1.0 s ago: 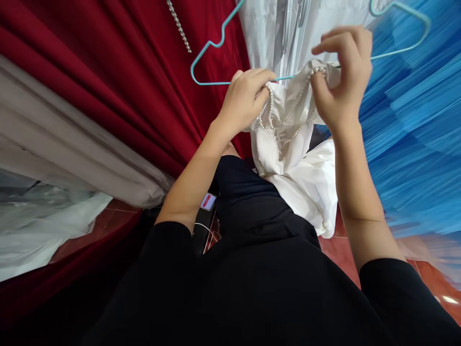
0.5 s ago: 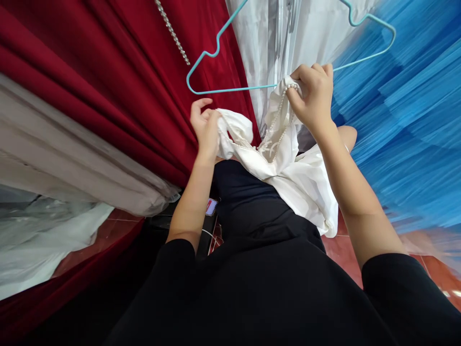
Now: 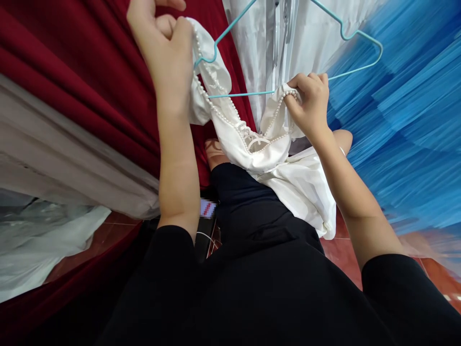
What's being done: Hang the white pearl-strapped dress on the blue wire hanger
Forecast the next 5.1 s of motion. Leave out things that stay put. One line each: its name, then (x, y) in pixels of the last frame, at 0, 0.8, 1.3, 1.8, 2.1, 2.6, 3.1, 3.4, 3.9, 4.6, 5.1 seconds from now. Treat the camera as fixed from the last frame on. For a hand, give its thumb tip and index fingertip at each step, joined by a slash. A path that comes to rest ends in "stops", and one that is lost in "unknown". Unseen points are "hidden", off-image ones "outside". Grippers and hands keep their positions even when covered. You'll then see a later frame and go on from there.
white pearl-strapped dress: (270, 161) (280, 164) (287, 157) (285, 160) (284, 163) (280, 159) (287, 163) (293, 167) (291, 163) (286, 174) (279, 170)
blue wire hanger: (288, 86) (288, 89) (276, 91) (279, 91) (269, 86) (278, 90) (270, 90) (270, 90) (260, 89) (268, 89) (279, 88)
left hand: (187, 0)/(184, 8) (269, 97)/(279, 97) (265, 102)/(273, 98) (267, 103)/(278, 101) (263, 101)/(275, 91) (205, 71)/(210, 56) (241, 112)/(245, 112) (265, 100)/(270, 94) (254, 90)/(256, 96) (264, 96)/(268, 96) (197, 99)/(203, 97)
right hand: (281, 93)/(289, 96) (312, 103)/(301, 90) (379, 40)/(391, 19) unknown

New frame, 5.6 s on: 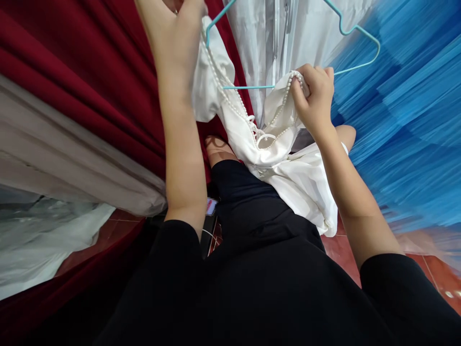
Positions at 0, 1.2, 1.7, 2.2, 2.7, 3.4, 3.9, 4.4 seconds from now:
white pearl-strapped dress: (272, 163) hidden (282, 158) (278, 151) (291, 168) (287, 161) (291, 164) (285, 173)
blue wire hanger: (281, 82) (272, 84) (271, 83) (275, 82) (268, 81) (242, 82) (259, 85) (284, 83)
left hand: outside (266, 92)/(280, 91) (245, 78)/(257, 72) (160, 54)/(158, 47) (269, 98)/(277, 85) (238, 91)/(256, 83) (250, 96)/(266, 87) (265, 101)/(277, 95)

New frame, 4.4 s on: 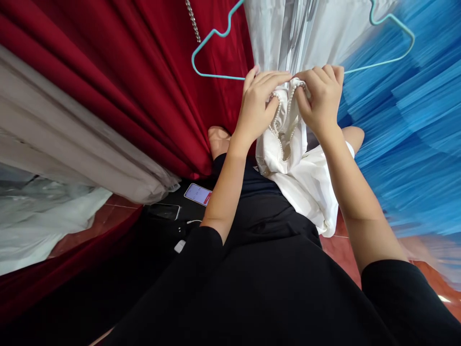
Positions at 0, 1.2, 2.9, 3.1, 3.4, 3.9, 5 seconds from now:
white pearl-strapped dress: (292, 171) (283, 163) hidden hidden (290, 154) (288, 149) (302, 156)
blue wire hanger: (301, 75) (304, 73) (293, 76) (293, 76) (291, 78) (293, 77) (288, 73)

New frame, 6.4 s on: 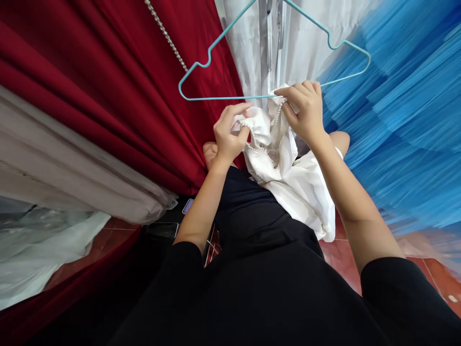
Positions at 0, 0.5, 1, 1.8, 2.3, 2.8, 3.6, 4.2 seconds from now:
white pearl-strapped dress: (285, 175) (268, 166) (274, 168) (280, 163) (284, 160) (282, 160) (278, 160) (285, 166)
blue wire hanger: (275, 92) (272, 92) (278, 92) (282, 93) (269, 94) (271, 94) (273, 94) (264, 93)
left hand: (249, 120)/(249, 111) (180, 43)/(194, 34) (265, 84)/(271, 73) (270, 98)/(272, 107) (261, 100)/(264, 107) (261, 98)/(264, 106) (190, 56)/(184, 26) (249, 128)/(256, 130)

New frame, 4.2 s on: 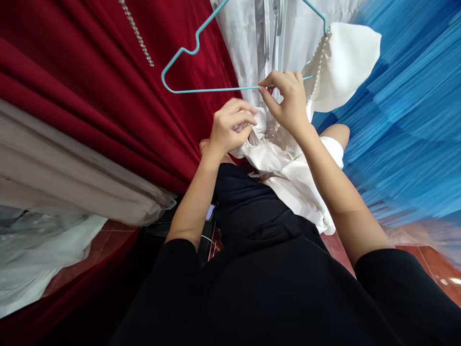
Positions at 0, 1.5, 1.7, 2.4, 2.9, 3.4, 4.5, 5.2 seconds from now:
white pearl-strapped dress: (287, 161) (282, 172) (285, 166) (269, 164) (275, 161) (284, 156) (278, 153) (287, 163)
blue wire hanger: (263, 85) (266, 85) (283, 80) (281, 83) (277, 80) (269, 84) (279, 84) (275, 81)
left hand: (248, 122)/(255, 125) (253, 95)/(258, 90) (239, 117)/(238, 109) unknown
right hand: (262, 87)/(263, 92) (270, 74)/(270, 76) (284, 75)/(287, 77) (286, 79)/(286, 83) (318, 83)/(324, 95) (354, 16)/(375, 9) (275, 86)/(273, 88) (291, 80)/(283, 64)

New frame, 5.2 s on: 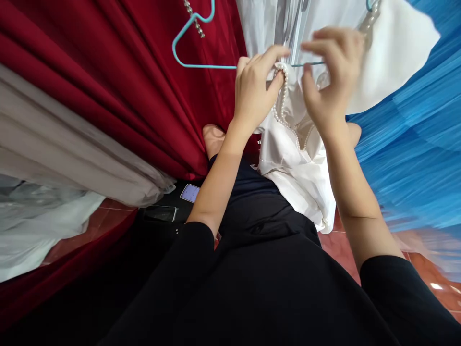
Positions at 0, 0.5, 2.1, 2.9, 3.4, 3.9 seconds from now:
white pearl-strapped dress: (295, 159) (299, 154) (279, 160) (290, 146) (284, 151) (284, 148)
blue wire hanger: (294, 63) (274, 66) (304, 68) (286, 69) (283, 66) (286, 71)
left hand: (277, 76)/(298, 53) (271, 75)/(273, 74) outside (280, 68)/(285, 78) (279, 73)/(291, 79) (213, 19)/(215, 2)

